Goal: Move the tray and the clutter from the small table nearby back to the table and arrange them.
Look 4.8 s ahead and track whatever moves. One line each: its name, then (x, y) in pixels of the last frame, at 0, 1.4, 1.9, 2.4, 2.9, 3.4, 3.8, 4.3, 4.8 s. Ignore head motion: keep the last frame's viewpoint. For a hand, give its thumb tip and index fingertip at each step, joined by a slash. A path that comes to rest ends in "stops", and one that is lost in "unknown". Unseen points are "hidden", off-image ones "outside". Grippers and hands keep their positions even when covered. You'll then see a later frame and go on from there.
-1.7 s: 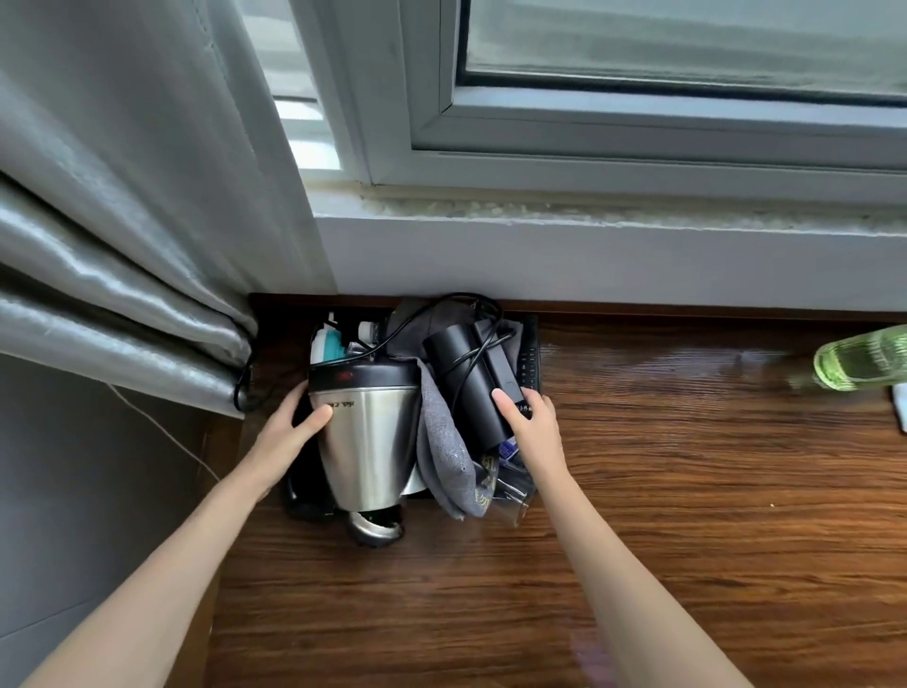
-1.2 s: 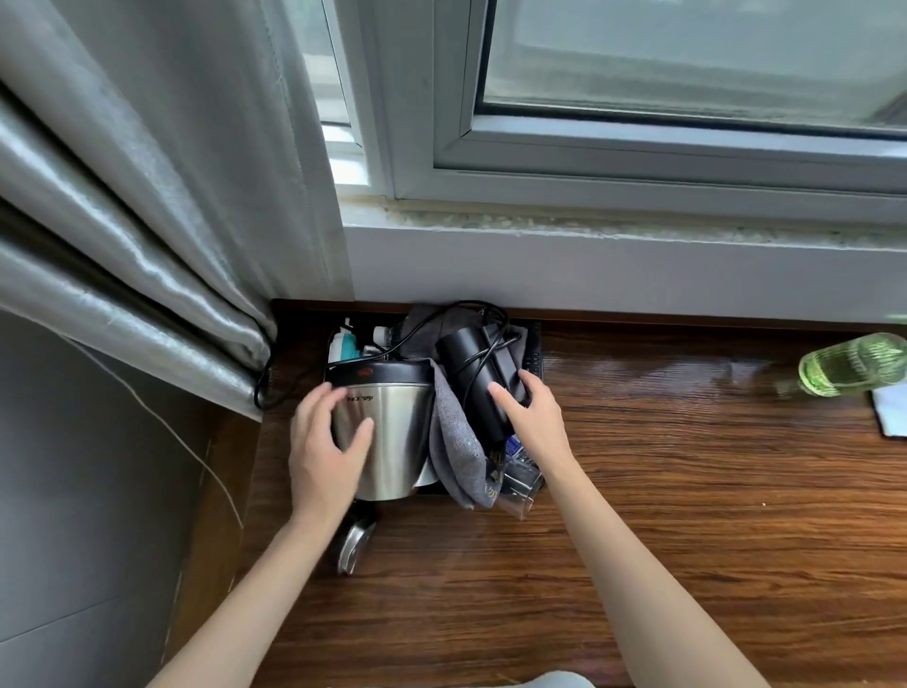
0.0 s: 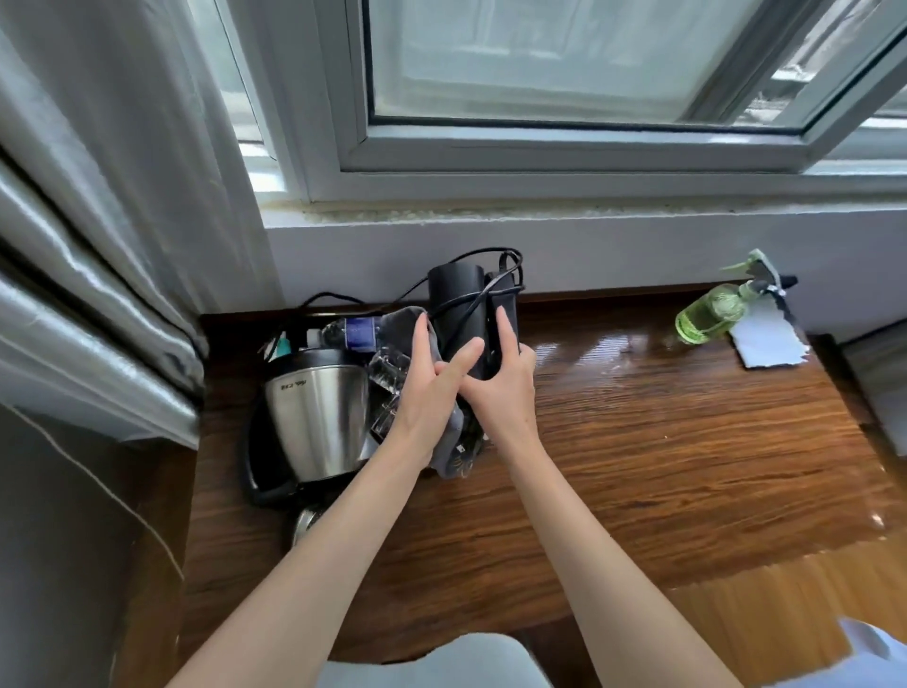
black hair dryer with cord: (471, 315) (593, 415) (608, 405) (613, 413) stops
gray cloth pouch: (451, 433) (578, 466) (569, 431) (597, 459) stops
clear drinking glass: hidden (393, 425) (393, 425) (407, 445) (423, 468) (439, 493) (436, 526) stops
clear drinking glass: (445, 448) (445, 448) (445, 448) (445, 448) (447, 445) (504, 483) (491, 518) stops
water bottle with blue label: (366, 333) (366, 333) (366, 333) (366, 333) (366, 333) (366, 333) (366, 333) (366, 333) (391, 331)
water bottle with blue label: (391, 372) (391, 372) (391, 372) (391, 372) (391, 372) (391, 372) (391, 372) (391, 372) (428, 352)
left hand: (483, 341)/(425, 308) (595, 463)/(556, 431) (499, 497)/(482, 446) (406, 443)/(420, 390) (407, 444)/(422, 409) (449, 518)/(433, 465) (451, 548)/(426, 482) (448, 454)/(420, 404) (383, 330)/(366, 306)
right hand: (440, 363)/(500, 304) (608, 443)/(633, 407) (576, 439)/(604, 416) (428, 484)/(440, 425) (443, 467)/(456, 422) (506, 496)/(500, 444) (484, 554)/(474, 497) (473, 427)/(488, 390) (435, 428)/(443, 377)

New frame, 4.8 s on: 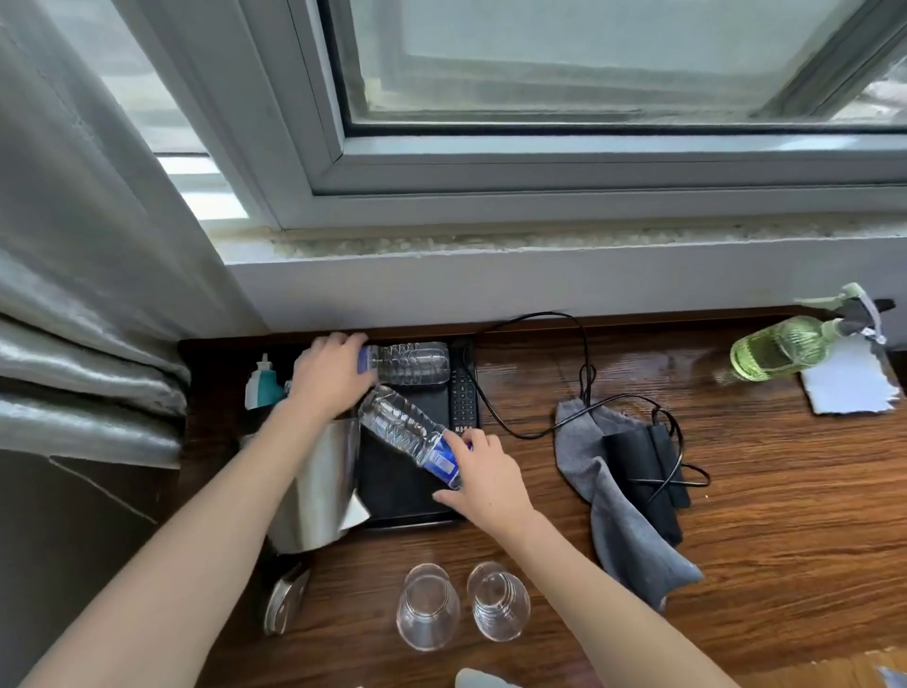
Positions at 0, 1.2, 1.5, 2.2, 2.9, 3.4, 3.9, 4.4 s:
water bottle with blue label: (391, 363) (400, 358) (397, 352) (373, 353) stops
water bottle with blue label: (417, 436) (432, 406) (419, 393) (431, 356) (418, 346) stops
black remote control: (463, 394) (463, 394) (463, 394) (463, 394) (463, 394) (463, 394) (457, 394) (457, 444)
left hand: (378, 371)/(361, 338) (364, 360)/(365, 333) (375, 335)/(375, 312) (395, 360)/(380, 314) (388, 350)/(370, 313) (389, 365)/(359, 313) (380, 404)/(338, 356) (383, 383)/(350, 324)
right hand: (433, 490)/(447, 426) (459, 418)/(462, 378) (450, 378)/(450, 359) (412, 345)/(444, 292) (404, 330)/(414, 314) (460, 401)/(467, 386) (449, 431)/(470, 381) (481, 487)/(480, 429)

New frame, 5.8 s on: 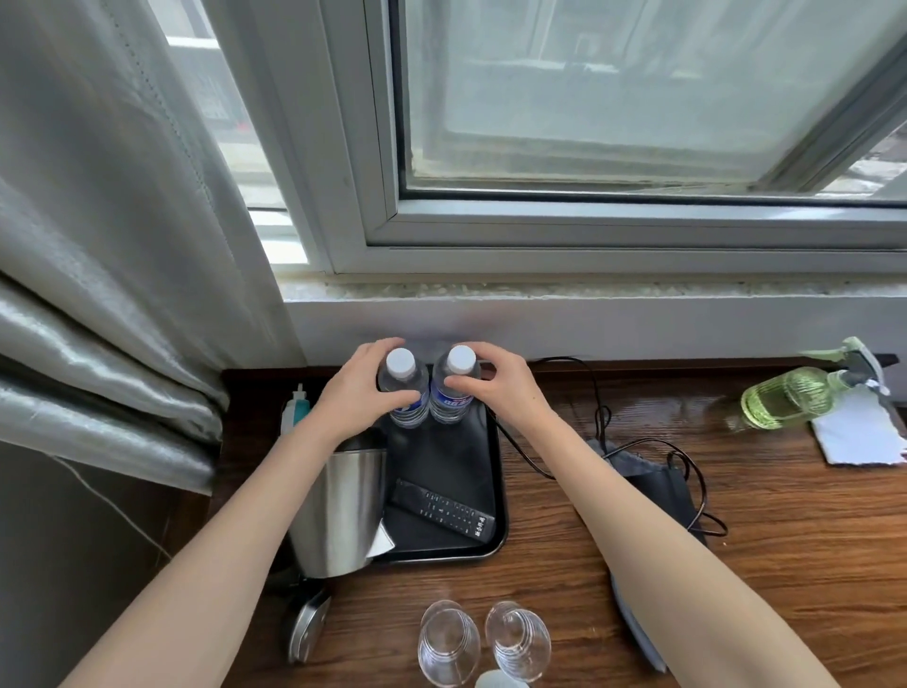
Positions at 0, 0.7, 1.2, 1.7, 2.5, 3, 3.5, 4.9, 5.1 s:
water bottle with blue label: (404, 387) (407, 391) (409, 388) (410, 387) (428, 380) stops
water bottle with blue label: (453, 384) (456, 383) (455, 383) (456, 383) (472, 378) stops
white and teal plug-in mosquito repeller: (296, 411) (296, 411) (296, 411) (296, 411) (296, 411) (296, 411) (296, 411) (309, 377) (396, 442)
left hand: (415, 394)/(404, 347) (423, 380)/(393, 360) (421, 386)/(392, 359) (428, 383)/(403, 351) (440, 379)/(437, 346) (447, 384)/(444, 347) (436, 398)/(423, 351) (327, 405)/(306, 362) (421, 477)/(398, 422)
right hand: (446, 381)/(453, 350) (454, 385)/(457, 346) (453, 385)/(456, 347) (457, 386)/(457, 346) (470, 367)/(473, 341) (474, 383)/(481, 345) (490, 378)/(505, 337) (501, 458)/(498, 443) (508, 467)/(509, 451)

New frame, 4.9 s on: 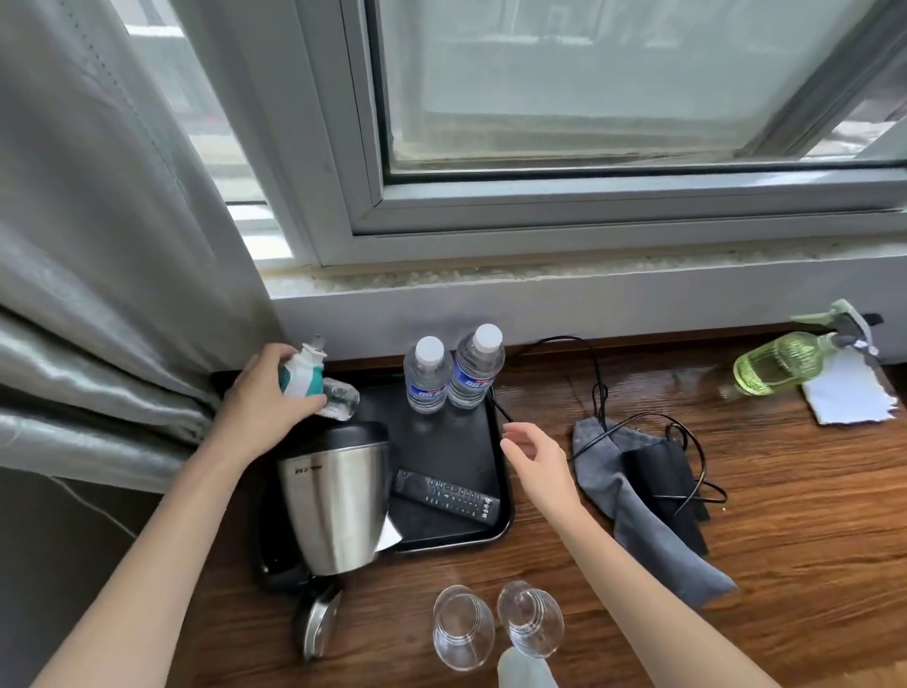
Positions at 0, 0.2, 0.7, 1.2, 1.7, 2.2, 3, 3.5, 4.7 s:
stainless steel kettle: (335, 499) (335, 499) (335, 499) (335, 499) (335, 499) (335, 499) (335, 499) (319, 490) (320, 427)
white and teal plug-in mosquito repeller: (303, 374) (400, 435) (572, 430) (542, 376) (530, 379) stops
left hand: (324, 401)/(299, 359) (426, 468)/(399, 414) (563, 446)/(578, 406) (549, 391)/(521, 348) (537, 391)/(515, 356) (497, 437)/(488, 399) (294, 602)/(277, 520) (327, 607)/(263, 512) (302, 409)/(276, 384)
right hand: (503, 442)/(500, 428) (511, 451)/(511, 435) (575, 439)/(576, 408) (543, 391)/(552, 378) (523, 396)/(539, 374) (525, 423)/(537, 391) (339, 590)/(381, 484) (322, 565)/(365, 480) (314, 415)/(358, 369)

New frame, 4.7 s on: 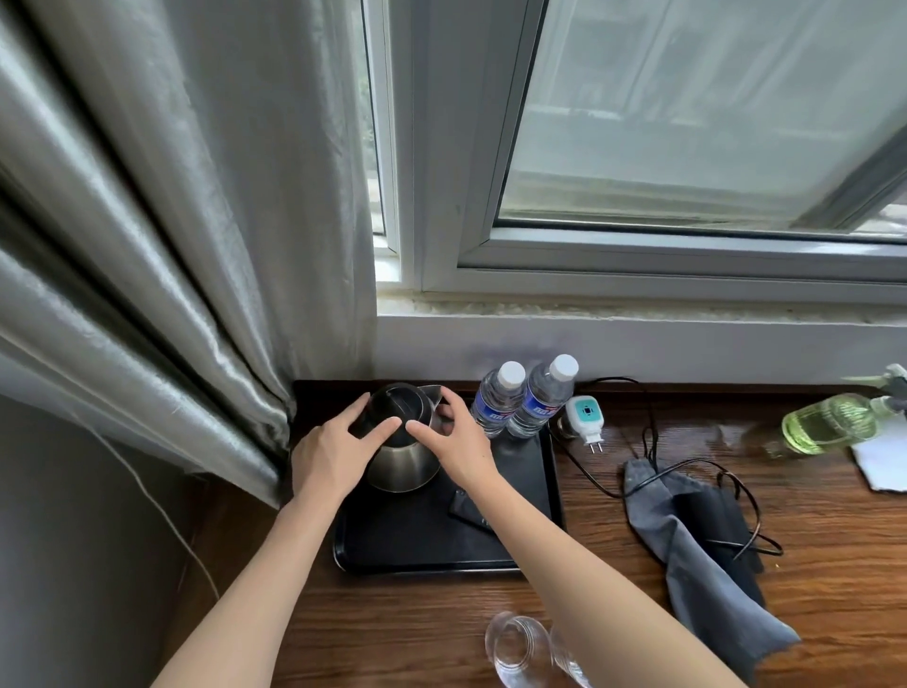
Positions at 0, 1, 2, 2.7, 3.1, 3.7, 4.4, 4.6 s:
clear drinking glass: (517, 648) (517, 648) (529, 659) (494, 454) (492, 457) stops
clear drinking glass: (567, 658) (567, 658) (582, 658) (531, 459) stops
left hand: (396, 415)/(366, 392) (393, 416)/(349, 414) outside/(540, 632) (509, 470)/(490, 416) (504, 479)/(483, 424) (504, 485)/(482, 425) (510, 406)/(474, 365) (512, 397)/(493, 363)
right hand: (402, 422)/(437, 387) (431, 462)/(444, 425) outside/(567, 631) (517, 466)/(522, 435) (515, 455)/(525, 434) (527, 477)/(541, 425) (555, 399)/(579, 369) (557, 388)/(566, 365)

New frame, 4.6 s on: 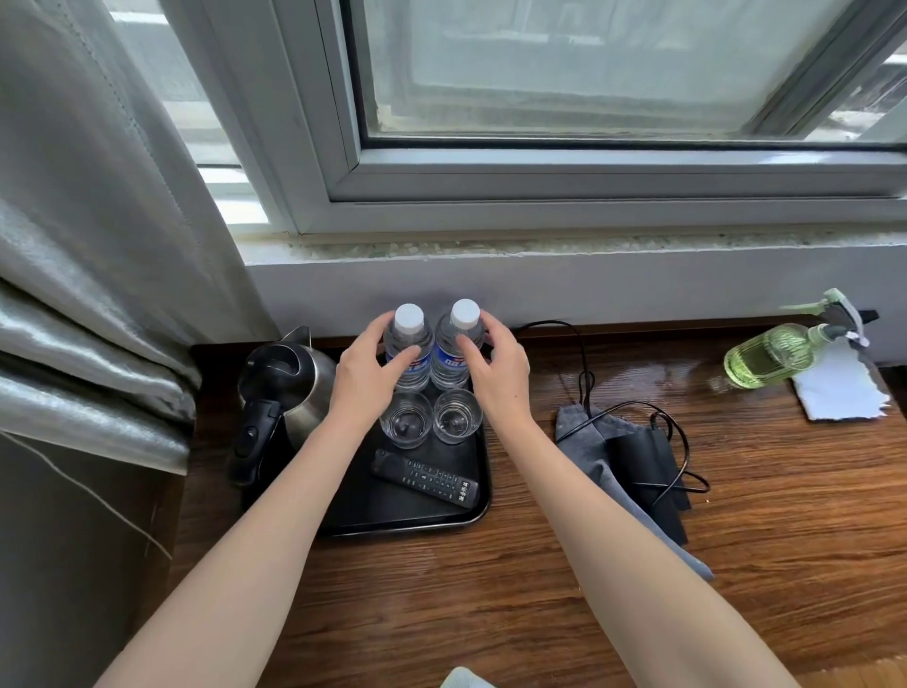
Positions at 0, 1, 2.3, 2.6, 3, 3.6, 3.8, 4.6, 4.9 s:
black hair dryer with cord: (649, 474) (649, 474) (649, 474) (649, 474) (649, 474) (651, 491) (646, 494) (639, 503) (650, 509)
black remote control: (425, 478) (423, 476) (419, 497) stops
left hand: (415, 350)/(396, 313) (393, 540)/(390, 488) (522, 457)/(491, 426) (518, 411)/(479, 412) (526, 405)/(493, 380) (548, 384)/(539, 358) (537, 377)/(523, 337) (539, 386)/(528, 352) (669, 517)/(662, 489)
right hand: (463, 337)/(476, 311) (466, 519)/(455, 484) (546, 420)/(543, 404) (554, 375)/(549, 362) (551, 383)/(544, 380) (581, 362)/(575, 354) (605, 369)/(594, 363) (593, 415)/(589, 422) (660, 431)/(655, 438)

